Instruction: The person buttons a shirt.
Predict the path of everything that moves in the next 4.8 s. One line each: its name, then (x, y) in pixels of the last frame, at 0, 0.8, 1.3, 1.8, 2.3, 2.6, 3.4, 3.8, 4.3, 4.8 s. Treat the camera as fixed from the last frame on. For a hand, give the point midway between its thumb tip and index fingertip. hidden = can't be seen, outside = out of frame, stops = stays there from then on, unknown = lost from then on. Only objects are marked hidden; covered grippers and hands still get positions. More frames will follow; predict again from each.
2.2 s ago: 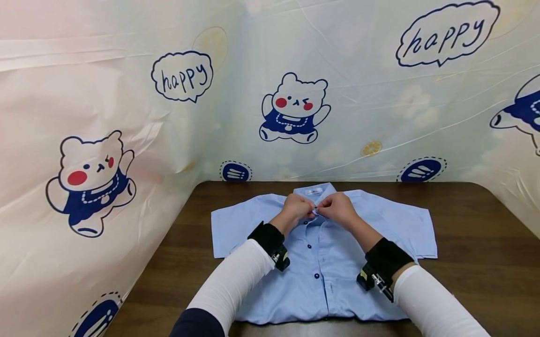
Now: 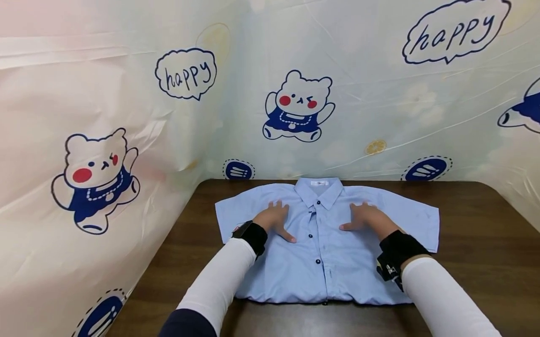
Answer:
left hand: (284, 222) (299, 211) (302, 217) (311, 216) (309, 213) (309, 213) (311, 214) (307, 217) (286, 255) (286, 247)
right hand: (341, 217) (310, 219) (318, 217) (316, 214) (313, 216) (312, 217) (315, 216) (316, 217) (341, 247) (341, 241)

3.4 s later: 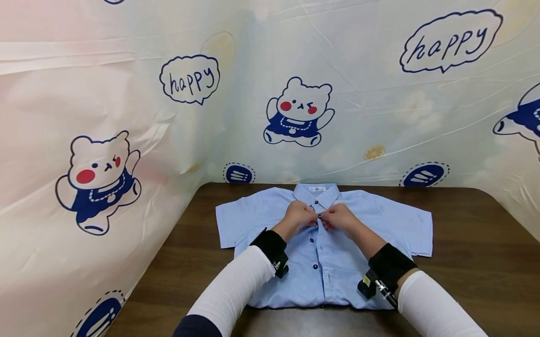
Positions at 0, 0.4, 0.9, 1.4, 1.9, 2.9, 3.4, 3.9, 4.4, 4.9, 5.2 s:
left hand: (311, 218) (307, 220) (285, 258) (285, 250) (296, 235) (309, 236) stops
right hand: (315, 219) (315, 221) (341, 250) (340, 245) (322, 241) (316, 236) stops

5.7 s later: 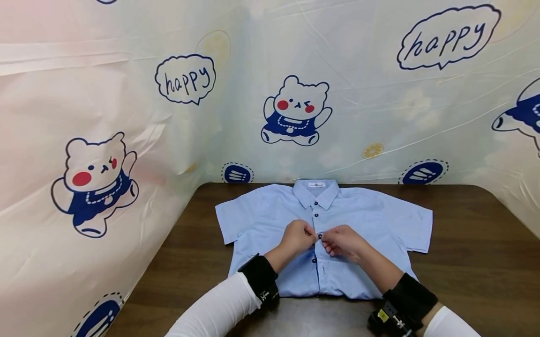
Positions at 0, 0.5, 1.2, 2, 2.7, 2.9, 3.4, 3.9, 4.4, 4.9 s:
left hand: (309, 238) (284, 281) (285, 269) (300, 259) (309, 257) (309, 257) (310, 258) (311, 252) (307, 258) (308, 258)
right hand: (314, 241) (340, 269) (340, 259) (321, 268) (314, 252) (313, 253) stops

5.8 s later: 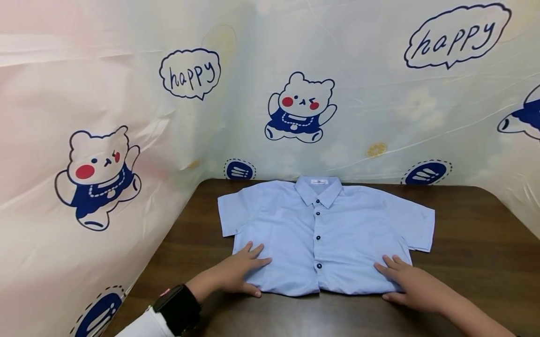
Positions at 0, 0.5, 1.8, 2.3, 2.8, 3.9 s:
light blue short-sleeved shirt: (323, 236) (325, 240) (322, 241) (322, 240) (320, 239) (326, 248)
left hand: (258, 277) (223, 272) (244, 208) (268, 260) (270, 273) (274, 261)
right hand: (371, 284) (404, 282) (370, 200) (357, 267) (354, 257) (329, 270)

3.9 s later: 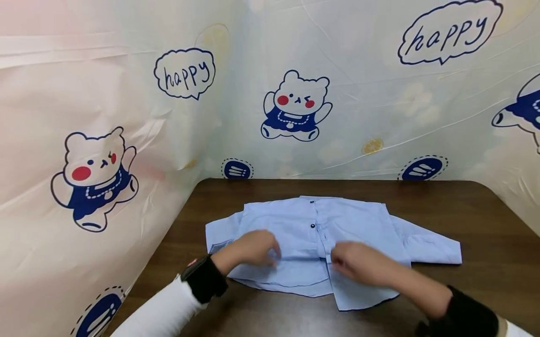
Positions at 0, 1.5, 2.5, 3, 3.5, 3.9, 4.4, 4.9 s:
left hand: (272, 258) (305, 210) (308, 210) (308, 209) (306, 211) (306, 209) (305, 233) (308, 235)
right hand: (325, 267) (316, 208) (310, 212) (308, 215) (310, 213) (310, 212) (311, 242) (317, 234)

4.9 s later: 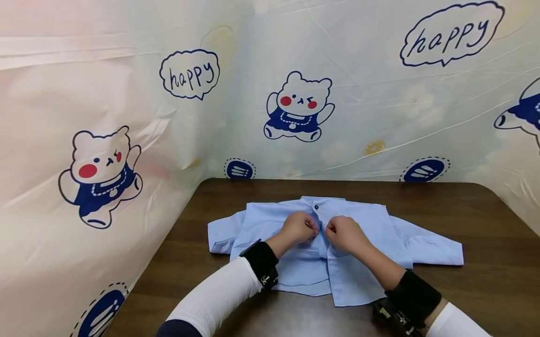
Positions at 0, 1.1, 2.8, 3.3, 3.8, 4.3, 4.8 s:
light blue short-sleeved shirt: (324, 245) (323, 246) (321, 246) (319, 227) (320, 224) (321, 214) (326, 236)
left hand: (309, 234) (310, 231) (260, 215) (261, 204) (256, 203) (246, 189) (228, 261)
right hand: (319, 234) (312, 234) (354, 214) (351, 206) (355, 206) (376, 191) (400, 272)

